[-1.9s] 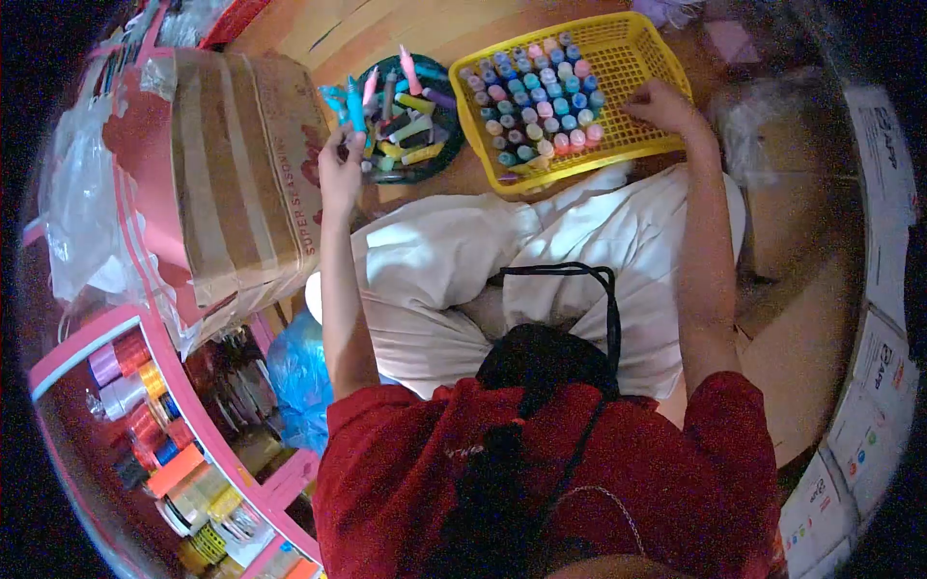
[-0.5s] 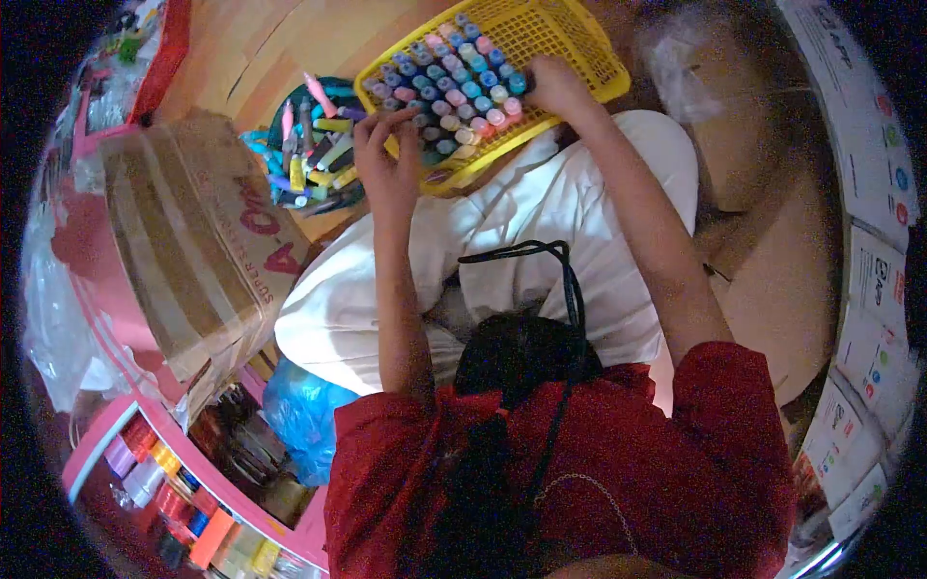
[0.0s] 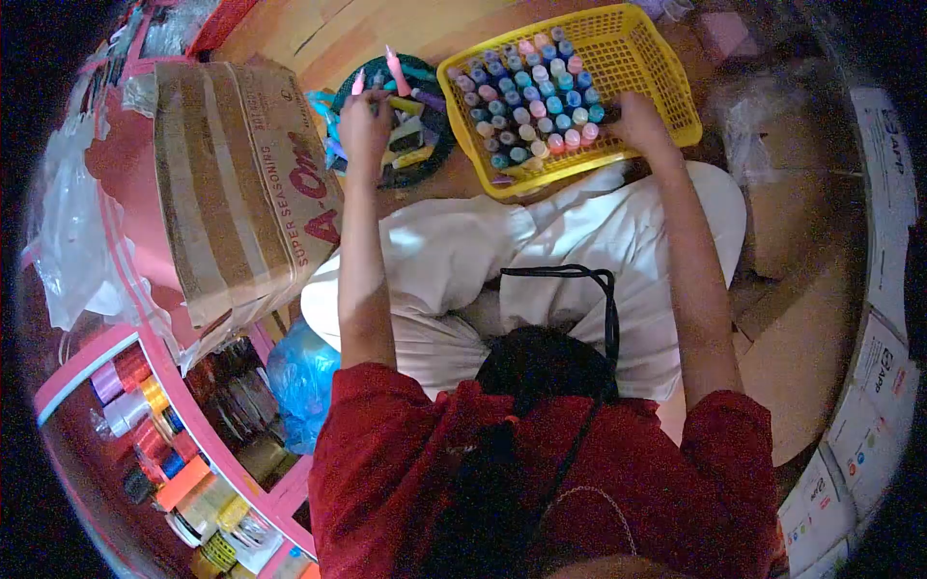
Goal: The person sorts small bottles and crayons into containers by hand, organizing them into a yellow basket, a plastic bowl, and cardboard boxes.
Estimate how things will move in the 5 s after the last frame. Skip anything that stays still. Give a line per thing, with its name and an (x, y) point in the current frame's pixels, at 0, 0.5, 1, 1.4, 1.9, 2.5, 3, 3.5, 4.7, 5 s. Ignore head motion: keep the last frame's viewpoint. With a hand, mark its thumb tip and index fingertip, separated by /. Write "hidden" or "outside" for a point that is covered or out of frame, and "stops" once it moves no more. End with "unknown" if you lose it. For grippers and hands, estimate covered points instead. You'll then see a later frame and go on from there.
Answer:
grey paint tube: hidden hidden (387, 121) (617, 188) (624, 126) (618, 122) (615, 125) (599, 135) hidden hidden
pale green paint tube: (406, 129) (406, 129) (406, 129) (406, 129) (406, 129) (406, 129) (406, 129) (406, 127) (566, 157) (560, 159)
left hand: (386, 96)/(380, 94) (363, 97)/(358, 94) (415, 112)/(404, 98) (569, 214)/(568, 185) (557, 207)/(569, 191) (556, 213)/(568, 193) (563, 213)/(574, 196) (388, 140)/(398, 124) (506, 177)/(503, 160) (515, 177)/(511, 168)
right hand: (607, 128)/(613, 104) (631, 104)/(636, 84) (631, 115)/(628, 94) (600, 204)/(609, 189) (615, 140)/(626, 120) (608, 142)/(623, 120) (602, 147)/(615, 124) (655, 181)/(676, 147) (555, 175)/(565, 146) (562, 170)/(561, 147)

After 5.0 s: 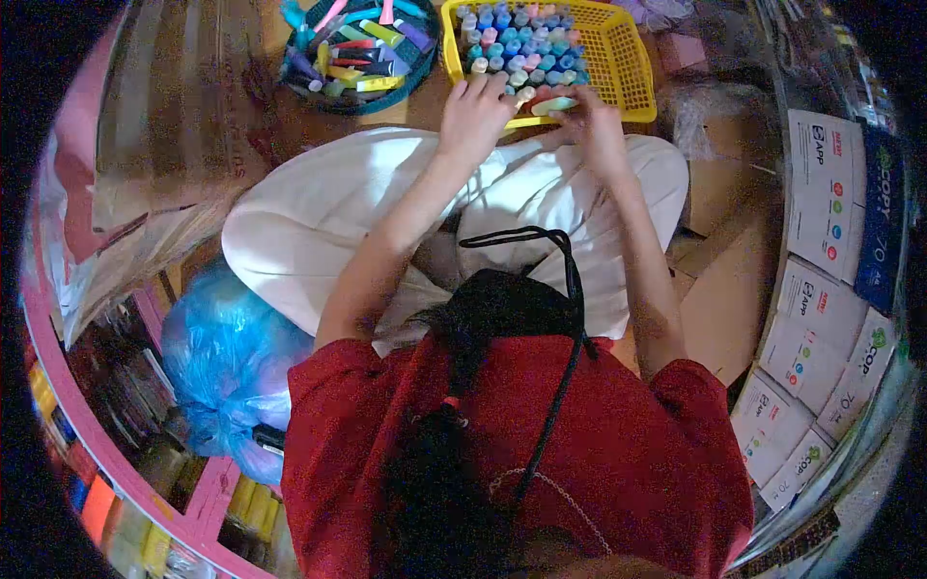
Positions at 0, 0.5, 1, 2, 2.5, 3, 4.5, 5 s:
pale green paint tube: (552, 106) (534, 112) (532, 111) (531, 110) hidden hidden hidden hidden
yellow paint tube: (380, 83) (380, 83) (380, 83) (385, 82) (509, 100) (571, 100) (529, 108) (529, 108)
left hand: (508, 112)/(506, 103) (517, 110)/(511, 104) (515, 112)/(510, 102) (359, 75)/(356, 73) (489, 119)/(485, 97) (501, 123)/(511, 109) (398, 66)/(403, 53) (379, 69)/(379, 62)
right hand: (557, 114)/(561, 93) (552, 117)/(549, 104) (552, 114)/(550, 99) (575, 105)/(575, 95) (540, 124)/(544, 110) (589, 107)/(594, 95) (565, 111)/(565, 99) (611, 119)/(611, 112)

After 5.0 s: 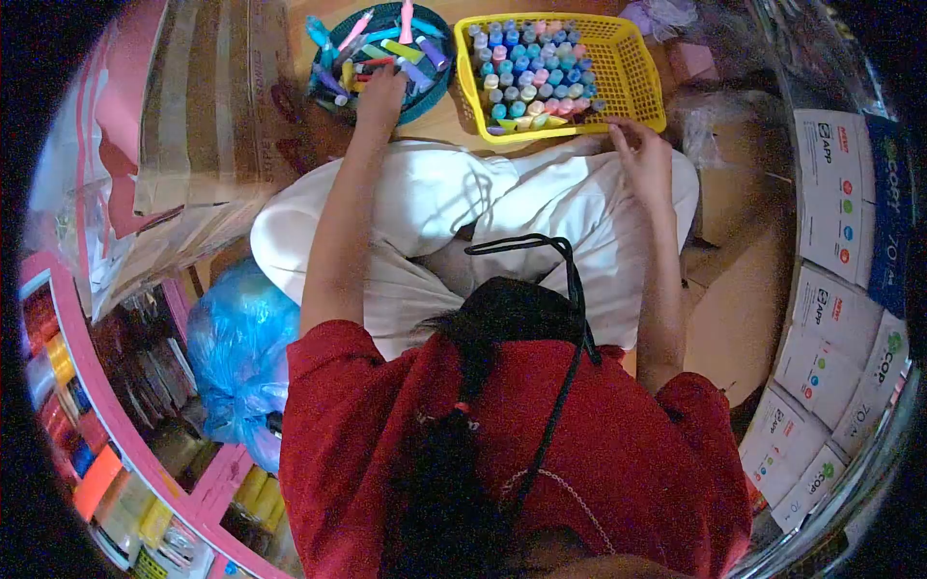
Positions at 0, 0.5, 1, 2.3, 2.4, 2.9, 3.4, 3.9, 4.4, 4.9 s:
black paint tube: hidden hidden (551, 148) (563, 121) stops
dark navy paint tube: hidden hidden (375, 71) (375, 71) (375, 71) (404, 58) (441, 45) (622, 117) (598, 116) (586, 114)
left hand: (399, 86)/(399, 79) (401, 85)/(403, 72) (554, 159)/(557, 138) (545, 171)/(550, 164) (529, 157)/(538, 151) (371, 69)/(376, 62) (449, 62)/(433, 43) (552, 145)/(552, 135) (543, 145)/(552, 143) (540, 149)/(551, 147)
right hand: (614, 128)/(615, 122) (619, 128)/(618, 123) (566, 157)/(575, 149) (576, 125)/(579, 115) (580, 124)/(580, 112) (604, 125)/(602, 117) (618, 129)/(617, 114) (628, 126)/(639, 115) (609, 125)/(609, 113) (604, 120)/(604, 111)

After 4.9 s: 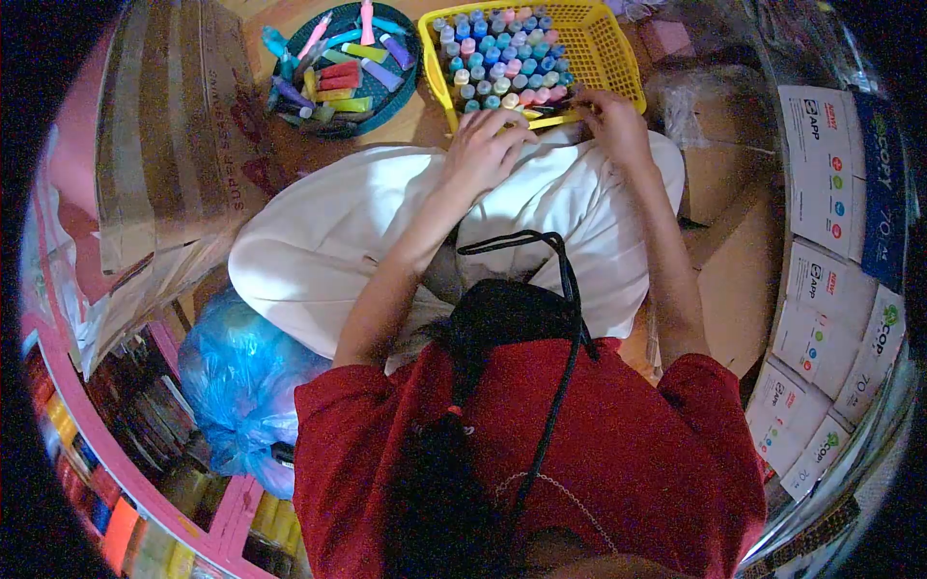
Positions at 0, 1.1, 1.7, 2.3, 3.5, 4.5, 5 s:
left hand: (519, 145)/(530, 142) (519, 145)/(530, 142) (520, 144)/(529, 140) (520, 145)/(529, 141) (354, 58)/(361, 46) (360, 59)/(354, 43) (365, 136)/(354, 127)
right hand: (583, 108)/(582, 98) (576, 105)/(576, 89) (572, 102)/(570, 87) (572, 102)/(571, 86) (626, 80)/(626, 73) (640, 81)/(661, 73) (620, 84)/(626, 92)

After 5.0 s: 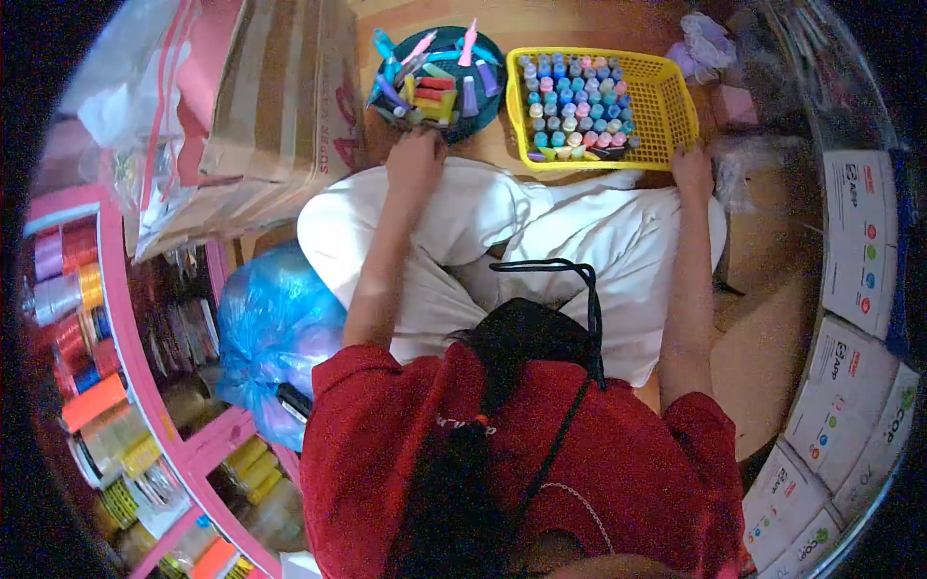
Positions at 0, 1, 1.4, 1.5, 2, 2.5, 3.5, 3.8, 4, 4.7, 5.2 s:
round teal plastic bowl: (440, 87) (440, 87) (440, 87) (440, 87) (440, 87) (440, 87) (440, 87) (440, 84) (439, 85) (434, 69) (436, 69)
left hand: (444, 142)/(437, 132) (464, 171)/(456, 163) (413, 159)/(402, 155) (408, 162)/(399, 160) (393, 140)/(371, 137) (397, 154)/(393, 157) (409, 71)/(415, 73) (418, 112)/(390, 114) (429, 121)/(428, 121) (384, 104)/(386, 95) (368, 88)/(368, 88)
right hand: (679, 141)/(685, 151) (672, 144)/(691, 148) (672, 143)/(688, 152) (673, 143)/(688, 151) (678, 148)/(693, 145) (674, 144)/(693, 148) (679, 149)/(692, 157) (681, 150)/(691, 155) (685, 153)/(693, 153) (686, 158)/(698, 144) (689, 164)/(699, 142)

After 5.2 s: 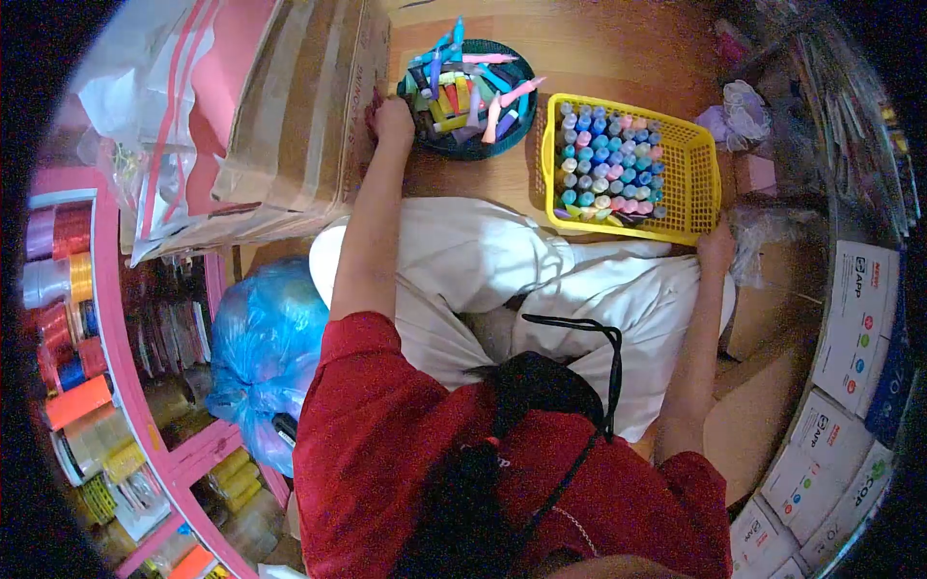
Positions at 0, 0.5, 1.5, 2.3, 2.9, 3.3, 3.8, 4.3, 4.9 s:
purple paint tube: hidden hidden (509, 90) (676, 139) (669, 135) stops
peach paint tube: (492, 122) (492, 122) (492, 122) (492, 122) (492, 122) (502, 123) (515, 124) (699, 131) (661, 145)
left hand: (396, 109)/(396, 109) (396, 104)/(396, 105) (505, 115)/(499, 97) (619, 171)/(632, 168) (614, 163)/(630, 161) (559, 111)/(564, 107) (519, 109)/(499, 111) (690, 140)/(687, 125) (661, 136)/(662, 130)
right hand: (706, 233)/(718, 211) (707, 234)/(721, 210) (713, 202)/(720, 184) (658, 144)/(665, 136) (658, 148)/(660, 135) (653, 146)/(659, 132) (685, 147)/(691, 141) (706, 143)/(702, 130) (660, 150)/(669, 144)

